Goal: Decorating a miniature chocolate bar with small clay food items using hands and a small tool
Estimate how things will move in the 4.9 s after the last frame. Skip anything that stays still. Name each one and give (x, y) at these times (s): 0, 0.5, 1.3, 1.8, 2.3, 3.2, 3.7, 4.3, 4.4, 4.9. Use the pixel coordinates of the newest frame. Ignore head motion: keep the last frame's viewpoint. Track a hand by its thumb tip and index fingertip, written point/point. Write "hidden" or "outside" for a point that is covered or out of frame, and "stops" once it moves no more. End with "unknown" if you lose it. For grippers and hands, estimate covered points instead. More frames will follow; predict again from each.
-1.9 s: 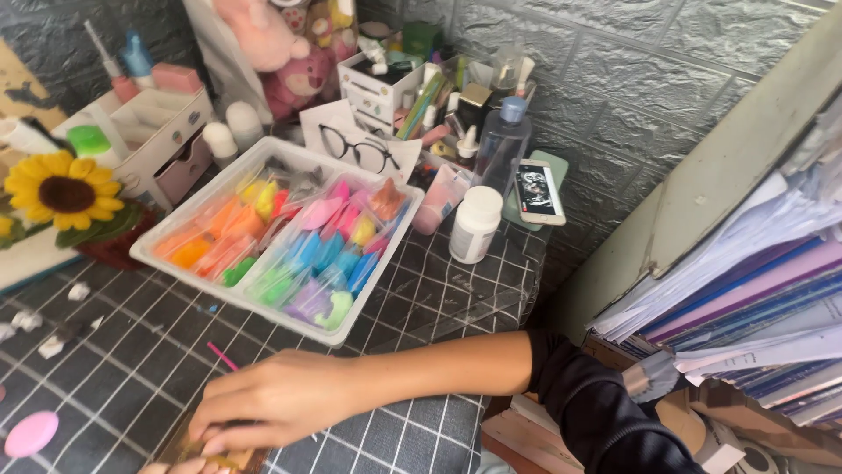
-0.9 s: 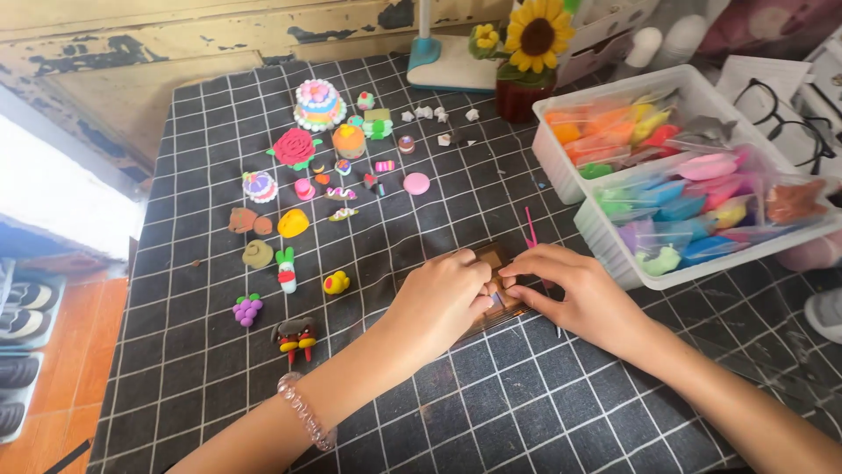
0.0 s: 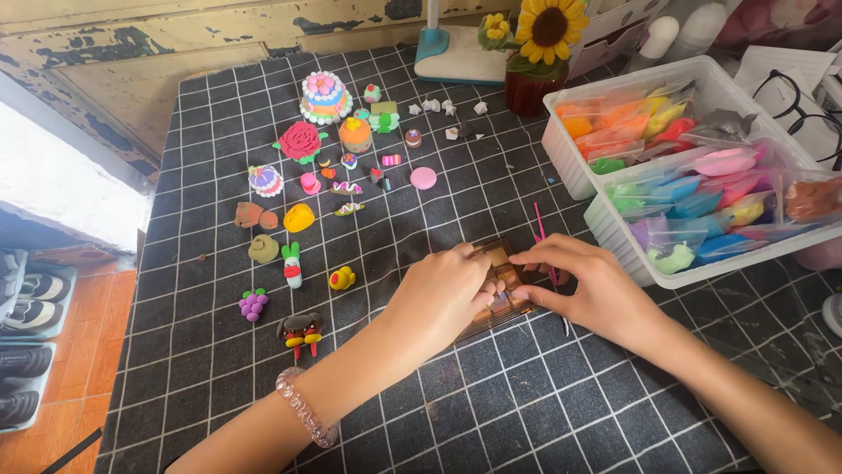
brown clay lump: hidden hidden hidden hidden (457, 357) (459, 308) (451, 346) (432, 313) (436, 316) (467, 316)
left hand: (486, 295)/(479, 281) (485, 295)/(475, 299) (461, 318)/(463, 296) (481, 344)/(483, 348) (514, 379)/(515, 353) (460, 317)/(468, 300) (502, 354)/(499, 342) (463, 316)/(467, 304) (456, 311)/(468, 306) (469, 315)/(477, 312)
right hand: (520, 292)/(512, 263) (511, 292)/(505, 279) (510, 304)/(505, 282) (502, 367)/(491, 328) (520, 366)/(508, 339) (530, 296)/(519, 280) (504, 352)/(497, 345) (554, 295)/(545, 301) (545, 294)/(536, 291) (520, 312)/(507, 299)

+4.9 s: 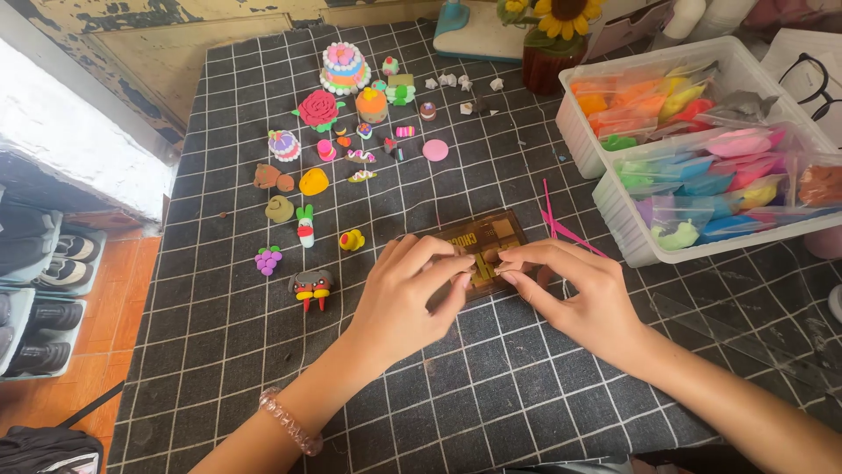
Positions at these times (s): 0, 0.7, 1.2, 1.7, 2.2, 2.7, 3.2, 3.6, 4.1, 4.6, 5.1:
brown clay lump: (463, 274) (432, 277) (463, 265) (455, 269) stops
small brown clay ball: hidden hidden (513, 253) (533, 249) (529, 259) (528, 243) (531, 245) (522, 254) (525, 274) stops
left hand: (465, 273)/(473, 270) (468, 281)/(473, 273) (447, 264)/(467, 259) (446, 266)/(453, 266) (438, 262)/(460, 247) (438, 261)/(462, 229) (441, 264)/(460, 222) (443, 267)/(461, 225) stops
right hand: (513, 272)/(502, 258) (504, 283)/(497, 282) (528, 253)/(507, 246) (535, 243)/(526, 243) (530, 260)/(534, 255) (543, 249)/(530, 236) (540, 244)/(525, 236) (530, 253)/(513, 249) (512, 276)/(517, 272) (517, 276)/(516, 274) (526, 270)/(542, 266)

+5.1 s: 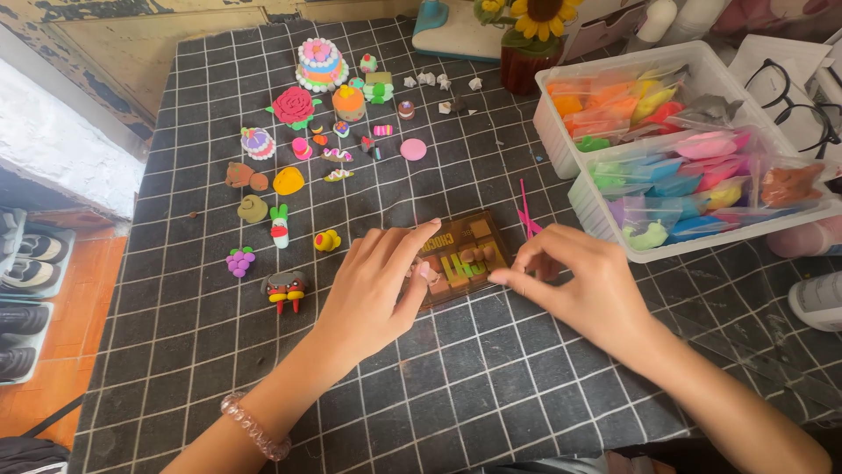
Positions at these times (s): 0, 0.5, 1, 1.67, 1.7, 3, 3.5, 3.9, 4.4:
brown clay lump: (426, 273) hidden hidden hidden hidden hidden (428, 269) (459, 282) (419, 261)
small brown clay ball: (500, 273) (520, 250) (504, 255) (487, 250) (487, 251) (479, 250) (472, 252) stops
left hand: (421, 267)/(439, 230) (475, 275)/(474, 259) (477, 276)/(471, 249) (458, 274)/(472, 234) (459, 274)/(472, 235) (471, 282)/(474, 240) (421, 284)/(418, 272) (462, 296)/(458, 291) (443, 270)/(447, 268)
right hand: (501, 273)/(517, 269) (520, 255)/(515, 244) (508, 260)/(504, 253) (494, 256)/(485, 247) (495, 256)/(486, 246) (490, 256)/(477, 248) (489, 257)/(480, 248) (475, 293)/(466, 283) (528, 247)/(522, 245)

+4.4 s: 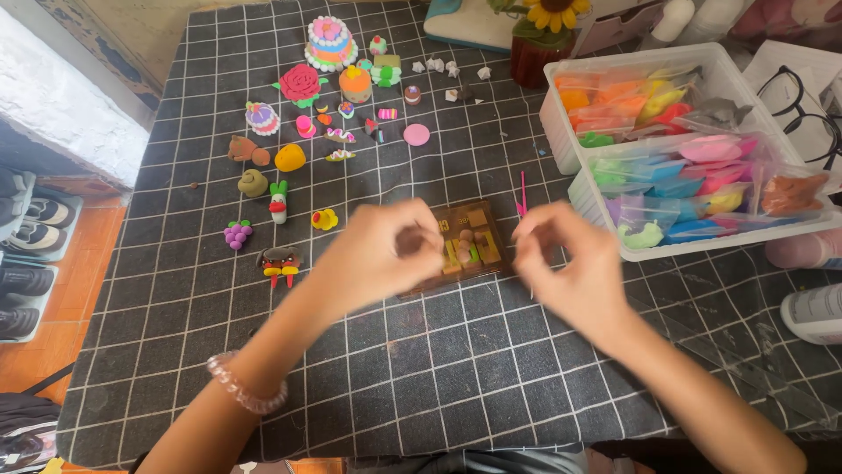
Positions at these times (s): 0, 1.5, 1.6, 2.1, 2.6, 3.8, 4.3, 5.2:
brown clay lump: (413, 242) (428, 226) (427, 225) (427, 222) (429, 224) hidden hidden hidden
small brown clay ball: (517, 237) (513, 220) (514, 223) (503, 243) (505, 231) (499, 234) (496, 238) (474, 247)
left hand: (437, 253)/(440, 250) (447, 230)/(460, 218) (446, 229)/(461, 216) (445, 226)/(460, 213) (446, 226)/(461, 214) (456, 268)/(466, 224) (468, 262)/(463, 237) (466, 264)/(461, 237)
right hand: (523, 236)/(517, 233) (515, 219)/(495, 207) (518, 223)/(499, 223) (498, 247)/(497, 234) (504, 234)/(498, 224) (503, 238)/(496, 227) (497, 239)/(496, 249) (482, 251)/(476, 242)

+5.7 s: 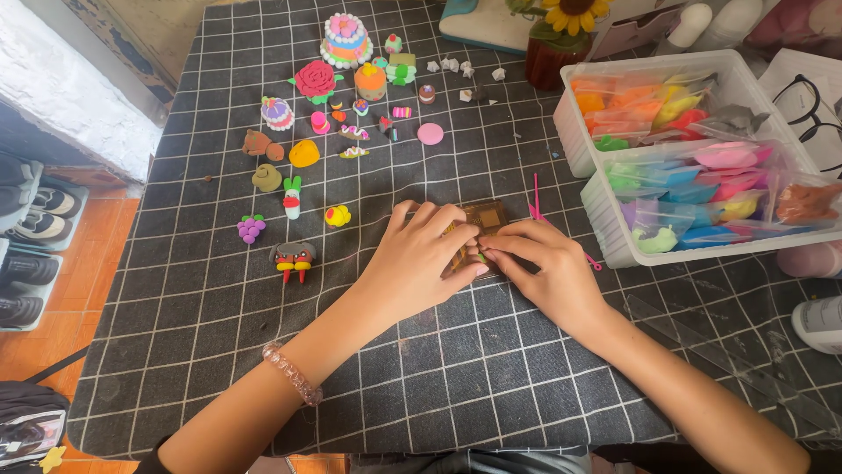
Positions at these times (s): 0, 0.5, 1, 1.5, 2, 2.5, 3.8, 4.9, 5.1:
brown clay lump: hidden hidden hidden (447, 243) (474, 258) (450, 250) (435, 243) stops
left hand: (476, 266)/(476, 236) (478, 265)/(475, 238) (475, 278)/(474, 227) (447, 255)/(447, 248) (473, 266)/(483, 262) (481, 257)/(487, 260) (450, 241)/(458, 213) stops
right hand: (488, 250)/(481, 245) (489, 255)/(482, 249) (513, 260)/(490, 259) (507, 247)/(488, 229) (497, 268)/(485, 258) (526, 242)/(523, 241) (526, 232)/(517, 214) (516, 242)/(514, 235) (521, 233)/(503, 228)

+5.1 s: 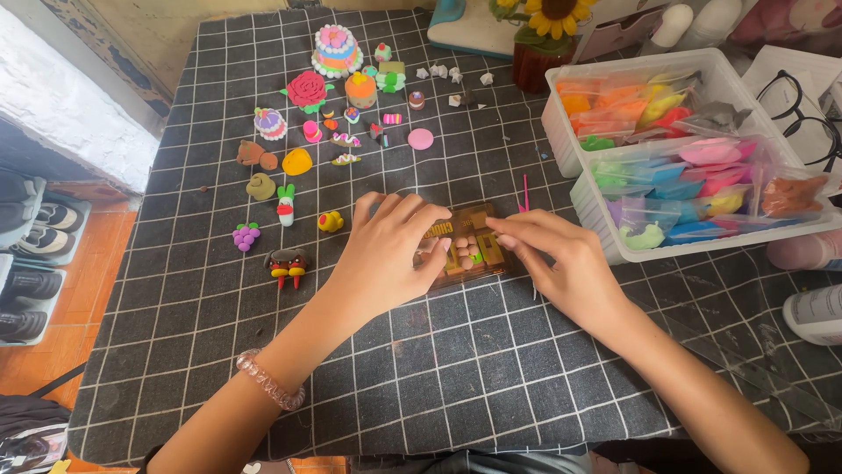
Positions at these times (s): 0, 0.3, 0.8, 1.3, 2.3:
right hand: (505, 234)/(487, 230) (501, 239)/(494, 229) (500, 242)/(498, 247) (498, 242)/(491, 236) (498, 245)/(492, 251)

